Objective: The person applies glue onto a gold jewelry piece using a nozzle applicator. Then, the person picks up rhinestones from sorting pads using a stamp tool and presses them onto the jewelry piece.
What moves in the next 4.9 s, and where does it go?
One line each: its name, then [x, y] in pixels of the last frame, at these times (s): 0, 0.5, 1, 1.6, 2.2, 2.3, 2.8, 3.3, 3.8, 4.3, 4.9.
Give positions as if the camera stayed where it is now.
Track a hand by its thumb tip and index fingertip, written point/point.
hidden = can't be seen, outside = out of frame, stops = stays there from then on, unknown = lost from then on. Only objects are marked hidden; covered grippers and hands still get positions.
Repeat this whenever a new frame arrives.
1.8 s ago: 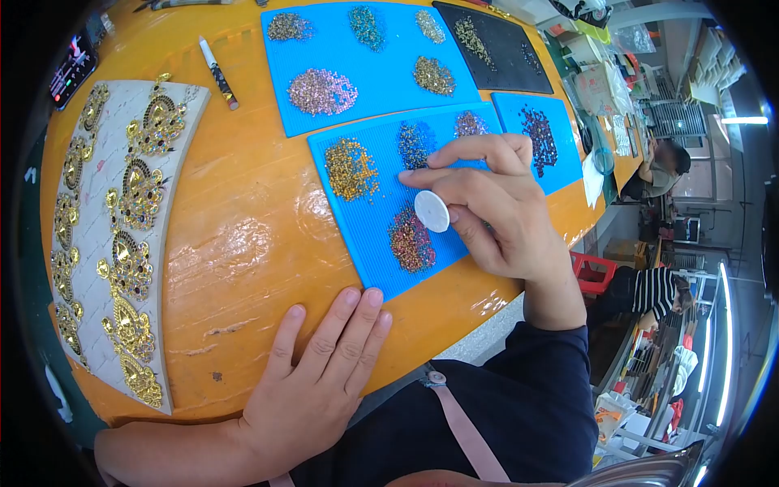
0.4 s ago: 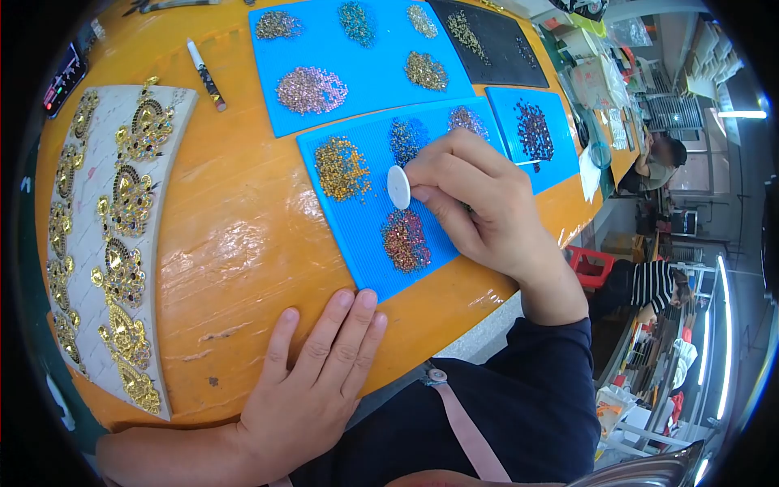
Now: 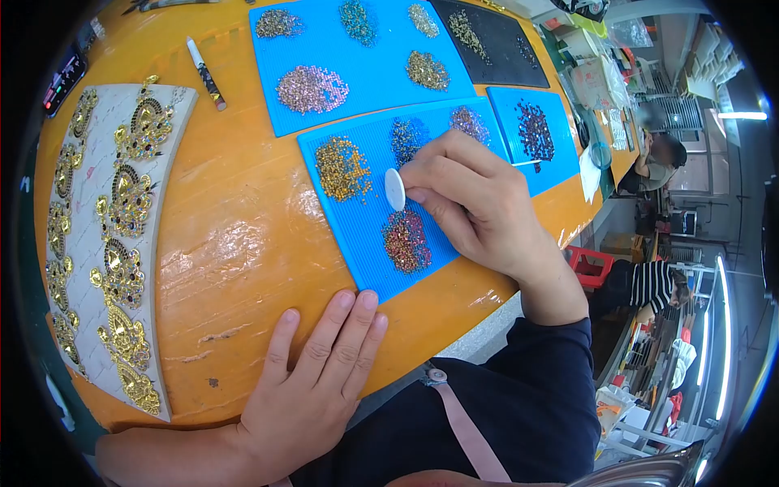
white disc-topped stamp tool: [396, 190] [447, 210] [427, 212] [461, 167] [443, 168] [445, 168] [508, 144] [498, 146] [499, 148] [509, 203] [501, 213]
right hand: [416, 195]/[404, 182] [458, 210]/[455, 200] [442, 213]/[438, 206] [473, 172]/[469, 164] [457, 172]/[452, 165] [459, 172]/[455, 165] [516, 149]/[512, 144] [505, 152]/[504, 146] [507, 153]/[504, 147] [516, 207]/[511, 201] [510, 214]/[505, 210]

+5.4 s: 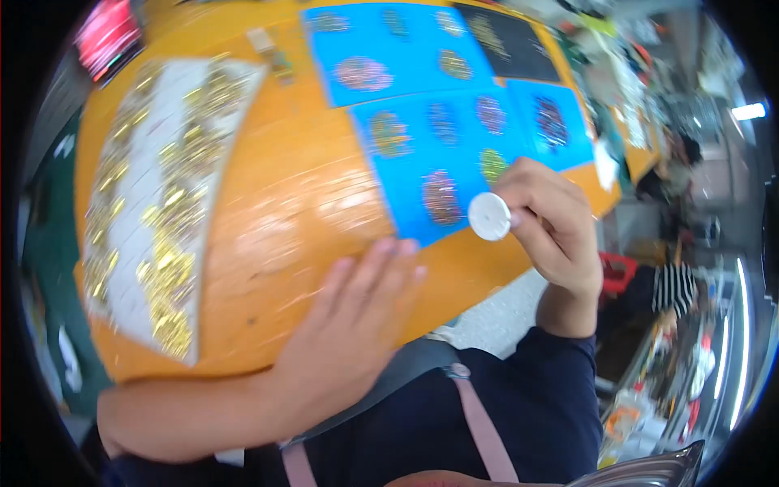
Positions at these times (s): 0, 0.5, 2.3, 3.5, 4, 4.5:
white disc-topped stamp tool: [489, 217] [235, 284] [199, 257] [201, 258] [204, 263] [206, 264]
left hand: [380, 348]/[390, 274] [277, 393]/[260, 334] [248, 393]/[239, 366] [250, 394]/[239, 376] [249, 395]/[237, 373] unknown
right hand: [496, 217]/[489, 210] [254, 282]/[235, 271] [212, 260]/[188, 248] [213, 259]/[192, 249] stops

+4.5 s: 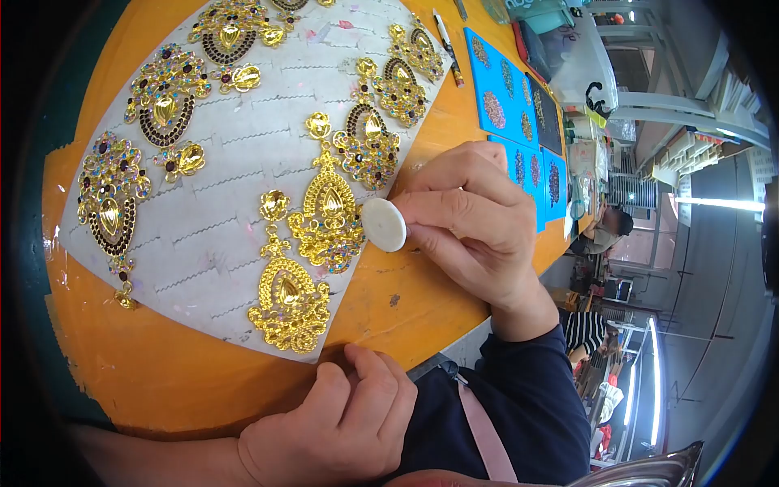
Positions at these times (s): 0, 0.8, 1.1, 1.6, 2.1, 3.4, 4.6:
white disc-topped stamp tool: [383, 225] [382, 229] [393, 226] [381, 229] [456, 236] [587, 228] [587, 266]
right hand: [393, 227]/[390, 210] [395, 232]/[388, 214] [398, 231]/[397, 213] [391, 233]/[387, 215] [463, 241]/[471, 218] [570, 230]/[593, 228] [577, 259]/[590, 260]

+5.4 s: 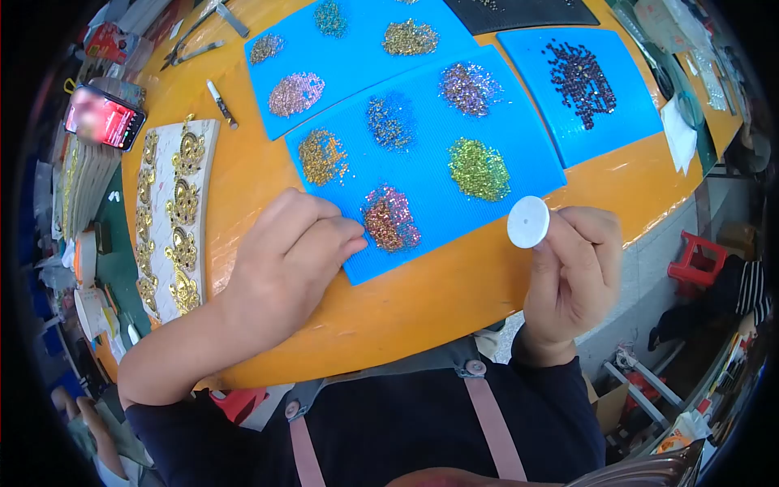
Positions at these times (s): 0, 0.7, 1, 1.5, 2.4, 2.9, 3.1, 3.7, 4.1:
white disc-topped stamp tool: [528, 223] [529, 222] [530, 221] [531, 221] [543, 198] [301, 265] [213, 306] hidden hidden
white foam board with gold jewelry: [164, 217] [164, 217] [164, 217] [164, 217] [164, 217] [164, 217] [164, 217] [164, 217] [173, 235]
left hand: [350, 248]/[353, 234] [314, 284]/[338, 236] [307, 294]/[323, 243] [308, 292]/[324, 246] [156, 337]/[134, 324] [147, 336]/[132, 316] [145, 333]/[130, 310] [161, 332]/[130, 302] [140, 339]/[138, 302]

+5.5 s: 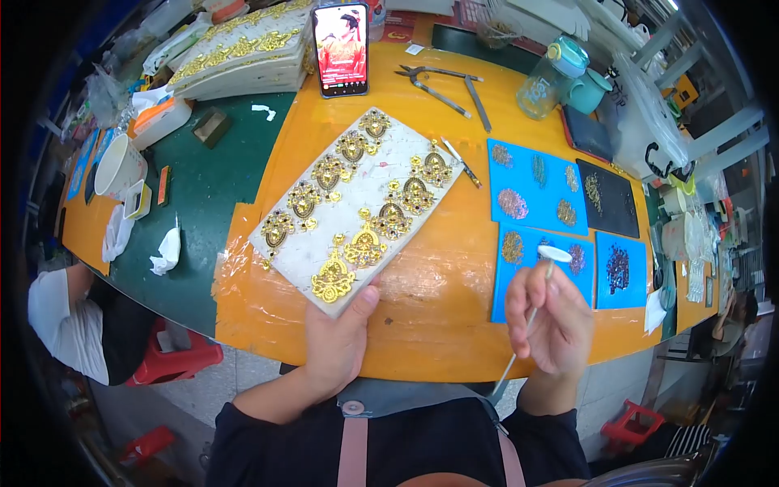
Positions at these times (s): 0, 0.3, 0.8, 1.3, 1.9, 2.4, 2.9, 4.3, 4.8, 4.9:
white disc-topped stamp tool: [554, 254] [593, 273] [539, 308] [514, 301] [511, 298] [527, 269] [526, 268] [555, 185] stops
white foam board with gold jewelry: [357, 205] [354, 201] [369, 195] [368, 195] [367, 196] [363, 194] [364, 194] [376, 183] stops
left hand: [374, 293]/[352, 252] [363, 278]/[341, 244] [340, 272]/[337, 249] [335, 273]/[330, 249] [335, 273]/[332, 250] [339, 275]/[329, 249] [333, 277]/[330, 254] [352, 276]/[350, 253] stops
right hand: [555, 275]/[535, 299] [592, 293]/[567, 306] [540, 313]/[546, 298] [525, 310]/[524, 297] [522, 308]/[520, 295] [537, 275]/[536, 267] [535, 275]/[534, 266] [564, 189]/[562, 183] stops

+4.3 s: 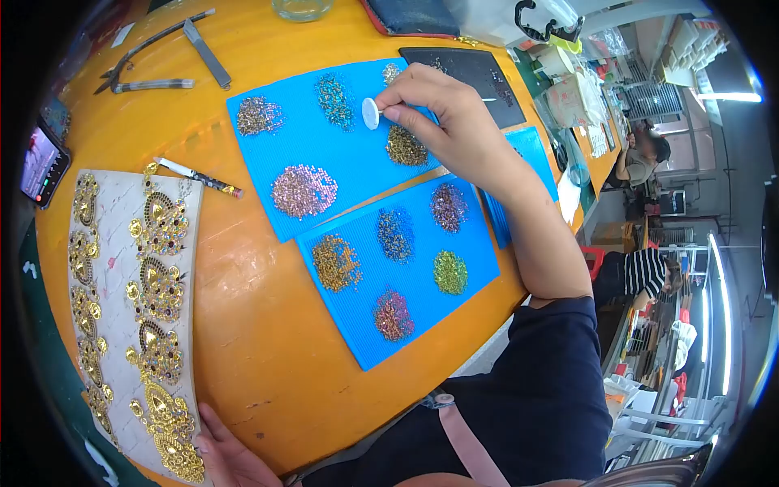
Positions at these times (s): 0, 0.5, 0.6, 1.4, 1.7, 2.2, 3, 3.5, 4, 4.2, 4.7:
white disc-topped stamp tool: [371, 113] [366, 113] [366, 114] [490, 217] [482, 225] [480, 223] [289, 447] [217, 463] [216, 451] stops
white foam board with gold jewelry: [122, 307] [123, 308] [123, 308] [121, 321] [122, 323] [124, 323] [137, 399] [140, 410] stops
left hand: [193, 437]/[172, 393] [194, 440]/[166, 399] [194, 440]/[166, 396] [192, 436]/[168, 393] [196, 438]/[161, 396] [197, 439]/[163, 397] [221, 476]/[164, 441] [222, 471]/[178, 440] [225, 468]/[196, 445] stops
right hand: [389, 114]/[383, 106] [382, 113]/[378, 107] [382, 114]/[378, 108] [500, 223]/[496, 215] [493, 228]/[489, 221] [491, 227]/[488, 220] [308, 440]/[285, 448] [229, 458]/[212, 460] [230, 446]/[206, 450] stops

